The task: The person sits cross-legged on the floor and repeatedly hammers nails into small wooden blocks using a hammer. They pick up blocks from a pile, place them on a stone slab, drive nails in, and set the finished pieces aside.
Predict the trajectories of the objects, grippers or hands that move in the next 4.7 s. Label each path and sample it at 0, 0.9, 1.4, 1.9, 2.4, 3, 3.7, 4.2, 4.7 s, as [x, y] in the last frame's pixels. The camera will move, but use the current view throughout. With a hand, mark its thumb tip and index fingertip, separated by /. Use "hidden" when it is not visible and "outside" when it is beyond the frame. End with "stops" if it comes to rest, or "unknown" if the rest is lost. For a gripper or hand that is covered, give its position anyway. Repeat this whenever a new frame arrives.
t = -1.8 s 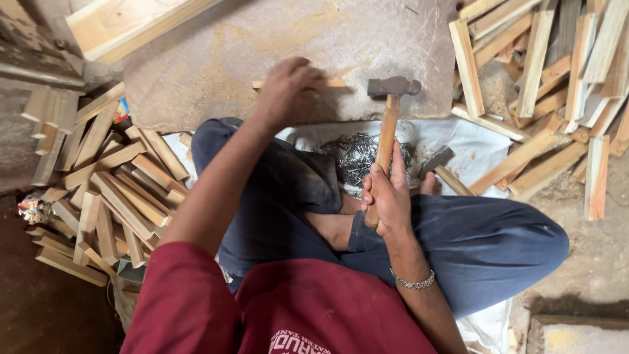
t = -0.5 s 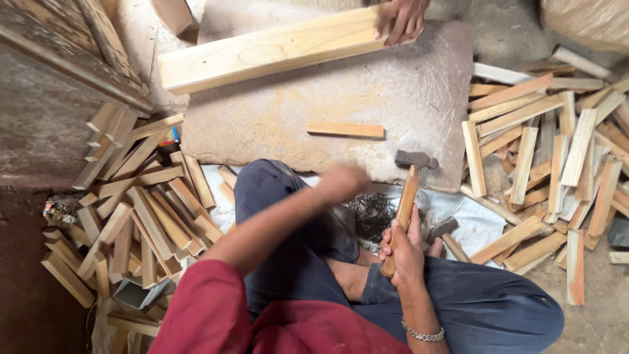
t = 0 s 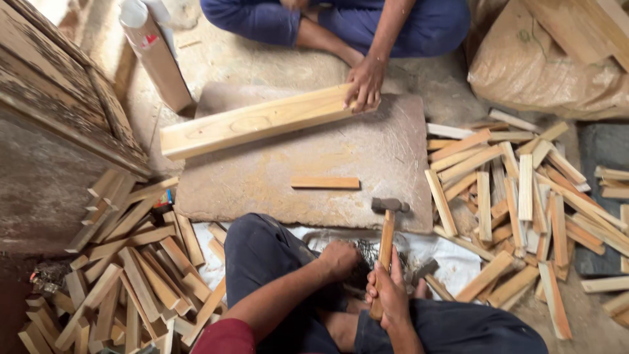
ball-peen hammer with wooden handle: [386, 246] [384, 248] [386, 249] [386, 247] [386, 246] [374, 205] [379, 209] [382, 244] [386, 254]
small orange-brown wooden block: [325, 183] [325, 183] [325, 183] [325, 183] [325, 183] [320, 182] [322, 181] [350, 164] [326, 194]
left hand: [351, 267]/[351, 264] [356, 264]/[360, 260] [342, 217]/[345, 214] [350, 183]/[354, 179] [355, 185]/[355, 181] [355, 187]/[349, 159] [345, 189]/[341, 158] [354, 177]/[360, 166] [293, 185]/[279, 190]
right hand: [378, 265]/[391, 247] [375, 266]/[391, 249] [378, 271]/[393, 252] [377, 268]/[392, 251] [376, 269]/[392, 251] [368, 239]/[382, 215] [371, 246]/[387, 224] [369, 274]/[388, 252] [376, 282]/[392, 260]

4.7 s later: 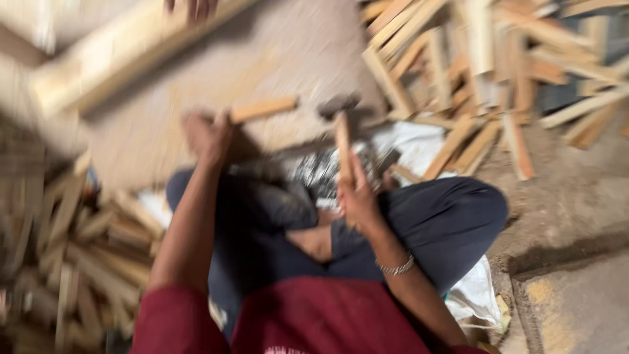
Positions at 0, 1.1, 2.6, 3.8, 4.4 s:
ball-peen hammer with wooden handle: [344, 152] [348, 148] [339, 139] [316, 80] [339, 142]
small orange-brown wooden block: [258, 110] [248, 97] [248, 97] [240, 95] [241, 93]
left hand: [223, 112]/[210, 123] [331, 175]/[328, 173] [282, 83]/[283, 81] [278, 92]/[253, 58] [272, 83]/[260, 58]
right hand: [340, 183]/[352, 156] [340, 175]/[355, 147] [334, 170]/[348, 142] [312, 128]/[323, 100] [333, 168]/[346, 142]

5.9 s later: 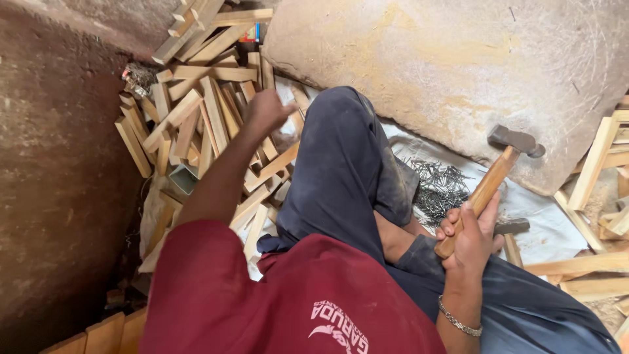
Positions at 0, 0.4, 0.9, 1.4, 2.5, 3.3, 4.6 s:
ball-peen hammer with wooden handle: [486, 190] [484, 188] [472, 186] [486, 192] [481, 190] [474, 187] [474, 183]
small pale and orange wooden block: [297, 122] [298, 108] [355, 92] [448, 65] [434, 77] stops
left hand: [298, 109]/[276, 118] [308, 111]/[293, 96] [296, 31]/[276, 10] [397, 48]/[383, 30] [398, 76]/[392, 49] [426, 190]/[429, 181] [424, 169]/[428, 170]
right hand: [466, 206]/[494, 187] [459, 210]/[489, 193] [451, 201]/[477, 188] [464, 208]/[492, 192] [460, 208]/[485, 195] [454, 201]/[478, 189] [452, 199]/[479, 190]

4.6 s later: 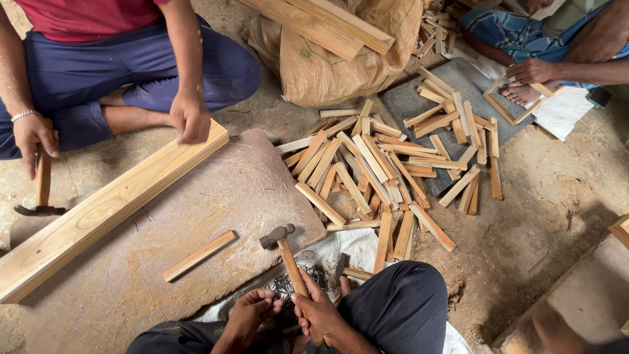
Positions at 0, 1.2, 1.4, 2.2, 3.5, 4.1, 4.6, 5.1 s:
ball-peen hammer with wooden handle: [293, 272] [298, 272] [296, 270] [295, 270] [259, 226] [256, 248] [290, 280] [292, 278]
left hand: [268, 298]/[273, 295] [219, 240]/[221, 237] [222, 236]/[224, 233] [228, 233]/[229, 231] [233, 236]/[204, 220] [225, 240]/[203, 221] [226, 239]/[225, 218] [177, 268]/[165, 273]
right hand: [293, 297]/[303, 271] [299, 297]/[306, 269] [297, 297]/[304, 269] [297, 296]/[304, 269] [271, 270]/[274, 243] [269, 282]/[270, 252] [292, 315]/[298, 281] [294, 308]/[300, 277]

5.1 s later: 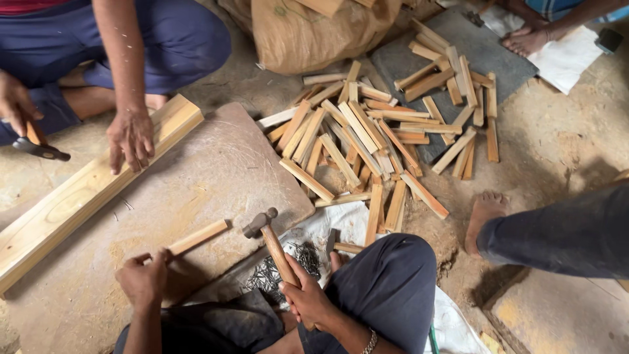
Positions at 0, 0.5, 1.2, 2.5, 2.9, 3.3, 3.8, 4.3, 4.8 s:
ball-peen hammer with wooden handle: [278, 258] [278, 255] [281, 256] [285, 246] [284, 247] [283, 247] [279, 245] [238, 218] [242, 211]
small pale and orange wooden block: [192, 241] [200, 225] [181, 237] [181, 237] [181, 237] [181, 237] [181, 237] [170, 240] [173, 240]
left hand: [163, 253]/[152, 259] [203, 232]/[198, 223] [279, 279]/[278, 277] [214, 217]/[216, 215] [212, 212]/[216, 208] [211, 212]/[215, 209] [219, 211]/[220, 205] [226, 210]/[195, 194] [226, 210]/[193, 194]
right hand: [281, 287]/[287, 255] [282, 284]/[289, 254] [282, 285]/[289, 253] [288, 275]/[292, 243] [286, 274]/[291, 244] [286, 275]/[291, 245] [284, 278]/[290, 244] [256, 254]/[255, 222] [259, 248]/[260, 219]

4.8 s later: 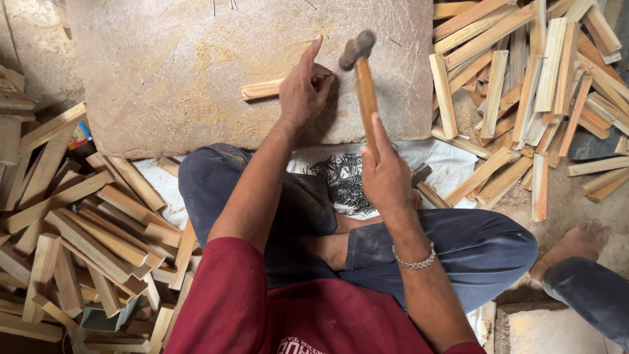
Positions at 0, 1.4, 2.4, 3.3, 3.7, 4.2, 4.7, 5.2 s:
ball-peen hammer with wooden handle: [367, 98] [376, 170] [381, 160] [380, 162] stops
small pale and orange wooden block: [282, 88] [414, 49] hidden hidden hidden hidden hidden hidden
small yellowish wooden block: hidden hidden [65, 190] [212, 126] [306, 85] [291, 90] [297, 89] [297, 89]
left hand: [332, 77]/[314, 36] [375, 71]/[355, 29] [101, 194]/[99, 174] [154, 86]/[204, 83] [333, 78]/[322, 72] [274, 98]/[271, 79] [306, 121]/[304, 105] [351, 180]/[348, 173]
right hand: [363, 151]/[379, 118] [369, 196]/[385, 167] [373, 185]/[388, 154] [370, 188]/[387, 160] stops

